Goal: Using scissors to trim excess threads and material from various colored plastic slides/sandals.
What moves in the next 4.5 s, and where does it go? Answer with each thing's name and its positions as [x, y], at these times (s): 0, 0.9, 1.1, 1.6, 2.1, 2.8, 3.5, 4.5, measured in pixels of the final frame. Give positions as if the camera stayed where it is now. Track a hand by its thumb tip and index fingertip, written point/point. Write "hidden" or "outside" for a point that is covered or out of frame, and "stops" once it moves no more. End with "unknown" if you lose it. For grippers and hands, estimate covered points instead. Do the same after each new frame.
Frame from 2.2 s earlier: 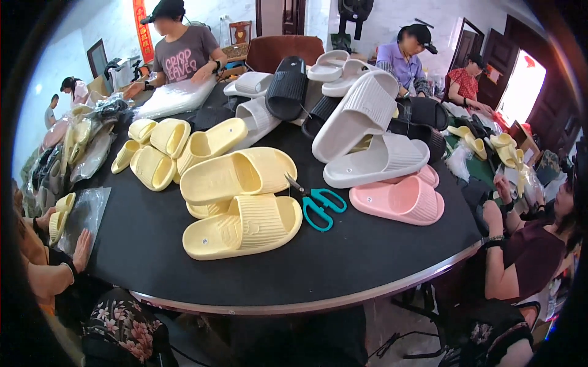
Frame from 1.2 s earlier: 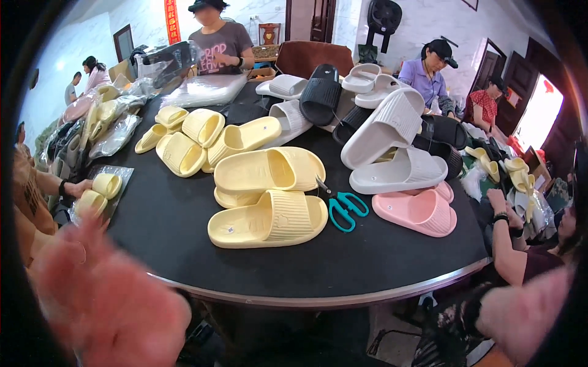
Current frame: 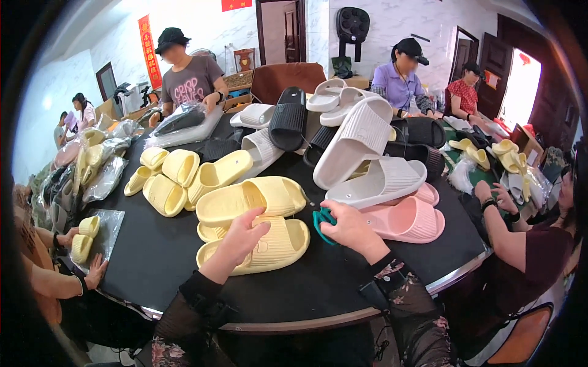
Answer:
teal-handled scissors: [321, 218] [315, 221] [311, 226] [313, 222] [314, 221] [312, 228] [321, 220] hidden
pair of yellow slides: [252, 223] [250, 208] [254, 209] [260, 212] [260, 213] [250, 203] [251, 211] [416, 183]
left hand: [270, 226]/[263, 210] [260, 220]/[256, 206] [262, 218]/[259, 205] [268, 227]/[266, 212] [267, 228]/[266, 213] [257, 219]/[247, 193] [264, 225]/[255, 200] [426, 190]/[416, 171]
right hand: [324, 224]/[324, 206] [311, 235]/[306, 214] [306, 239]/[306, 215] [308, 234]/[311, 212] [310, 232]/[314, 213] [309, 240]/[308, 219] [314, 233]/[315, 210] [304, 224]/[297, 209]

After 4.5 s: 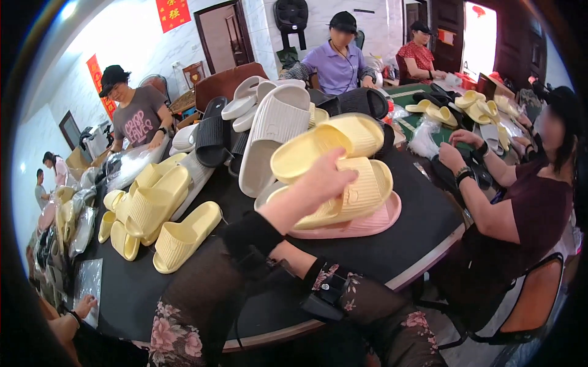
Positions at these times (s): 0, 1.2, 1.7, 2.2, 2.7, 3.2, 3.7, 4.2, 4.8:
teal-handled scissors: hidden [236, 237] [241, 218] [247, 212] [246, 214] [240, 218] [237, 222] [234, 226] [222, 233]
pair of yellow slides: [154, 195] [151, 201] [157, 212] [160, 237] [174, 252] [182, 258] [188, 263] [194, 260] [158, 250]
left hand: [342, 176]/[332, 154] [126, 235]/[128, 232] [116, 242]/[122, 231] [126, 274]/[130, 260] [177, 302]/[170, 282] [173, 304]/[175, 294] [165, 271]/[163, 268] [197, 280]/[197, 264] [144, 251]/[150, 242]
right hand: [227, 243]/[220, 228] [232, 248]/[235, 235] [232, 229]/[236, 211] [239, 222]/[242, 206] [237, 223]/[241, 206] [232, 227]/[236, 210] [230, 231]/[233, 216] [228, 236]/[231, 215] [220, 246]/[217, 223]

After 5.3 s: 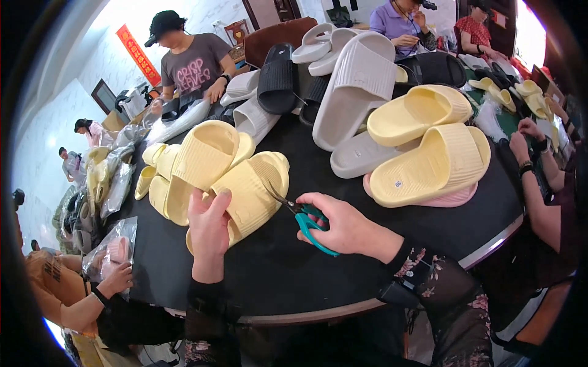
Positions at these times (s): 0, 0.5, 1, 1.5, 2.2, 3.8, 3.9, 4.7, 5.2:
teal-handled scissors: [301, 215] [300, 223] [303, 221] [304, 218] [307, 214] [309, 203] [308, 204] [312, 201] [312, 201]
pair of yellow slides: [224, 182] [222, 184] [231, 184] [231, 185] [234, 187] [248, 191] stops
left hand: [225, 191]/[215, 171] [217, 200]/[209, 178] [231, 206]/[219, 180] [236, 208]/[219, 179] [246, 214]/[228, 182] [264, 240]/[248, 193] [264, 240]/[248, 193] [268, 241]/[251, 193] [268, 241]/[252, 194]
right hand: [302, 235]/[300, 204] [301, 243]/[298, 212] [302, 238]/[300, 207] [302, 235]/[301, 206] [308, 228]/[305, 202] [308, 220]/[308, 186] [308, 220]/[308, 186] [308, 217]/[311, 181] [308, 218]/[310, 181]

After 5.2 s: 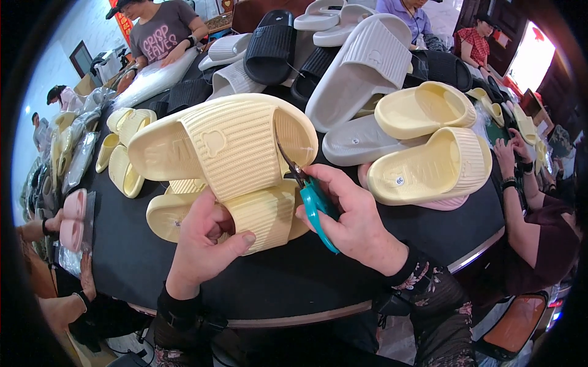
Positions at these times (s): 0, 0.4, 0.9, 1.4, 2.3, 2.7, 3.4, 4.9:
teal-handled scissors: [308, 191] [312, 188] [310, 192] [306, 191] [308, 188] [312, 188] [308, 193] [318, 169]
pair of yellow slides: [230, 172] [229, 172] [230, 174] [228, 173] [225, 175] [221, 183] [221, 185] [207, 169]
left hand: [250, 237]/[233, 176] [251, 237]/[234, 176] [250, 238]/[237, 178] [250, 235]/[234, 176] [244, 224]/[231, 173] [232, 205]/[222, 164] [243, 206]/[238, 169] [190, 195]/[185, 152]
right hand: [301, 211]/[307, 167] [301, 212]/[310, 167] [303, 211]/[307, 170] [299, 215]/[304, 173] [302, 210]/[306, 174] [302, 210]/[308, 171] [301, 212]/[306, 174] [309, 174]/[311, 161]

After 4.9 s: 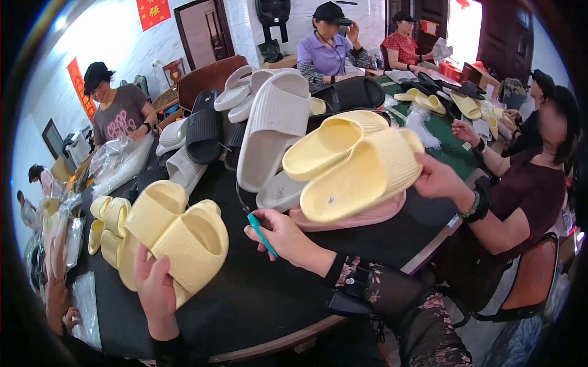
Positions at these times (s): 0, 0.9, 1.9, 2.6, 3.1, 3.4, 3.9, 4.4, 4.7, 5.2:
teal-handled scissors: [254, 223] [246, 223] [252, 239] [251, 229] [256, 223] [258, 219] [252, 225] [248, 241] [220, 264] [215, 281]
pair of yellow slides: [175, 240] [338, 159] [338, 171] stops
pair of pink slides: [55, 244] [55, 244] [149, 243] [185, 247] [199, 244] [192, 245] [190, 258] [186, 259] [176, 264] [175, 261]
thin clear plastic tie: hidden hidden hidden [205, 225] hidden hidden hidden [176, 247] [172, 252] [171, 253]
left hand: [164, 259]/[156, 230] [347, 150]/[333, 142] [138, 230]/[135, 229] [190, 227]/[189, 225] [211, 225]/[210, 218] [172, 204]/[175, 203] [163, 233]/[165, 231] [156, 245]/[159, 240] [149, 249]/[154, 244] [157, 254]/[158, 248]
right hand: [244, 229]/[251, 217] [258, 232]/[252, 231] [247, 244]/[246, 240] [246, 237]/[243, 226] [248, 230]/[245, 220] [249, 224]/[248, 214] [246, 236]/[243, 219] [244, 250]/[238, 241] [220, 269]/[213, 265] [210, 283]/[211, 281]

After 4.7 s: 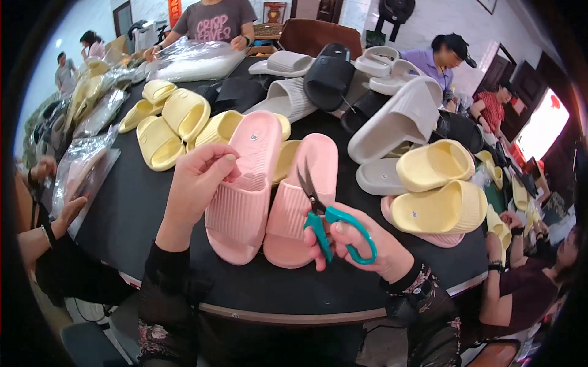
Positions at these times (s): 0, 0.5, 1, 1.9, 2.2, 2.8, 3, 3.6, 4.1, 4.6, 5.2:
teal-handled scissors: [325, 217] [306, 232] [308, 222] [313, 217] [313, 219] [312, 221] [314, 225] [321, 218] [321, 218] [316, 223] [340, 208]
thin clear plastic tie: [257, 176] [261, 177] [265, 179] [265, 171] [268, 170] [193, 142] [158, 180] [108, 256] hidden hidden hidden
left hand: [230, 158]/[237, 156] [240, 169]/[245, 164] [242, 175]/[248, 169] [236, 169]/[243, 164] [236, 169]/[242, 164] [169, 133]/[179, 123] [108, 152]/[120, 133] [100, 280]/[102, 272] [155, 311]/[155, 308] [164, 317]/[151, 304] [137, 248]/[130, 225]
right hand: [331, 223]/[308, 213] [315, 235]/[287, 228] [315, 221]/[291, 224] [318, 219]/[298, 217] [317, 221]/[300, 219] [311, 230]/[298, 218] [312, 232]/[300, 220] [322, 219]/[307, 210] [323, 218]/[307, 206] [317, 230]/[305, 213] [333, 218]/[326, 193]

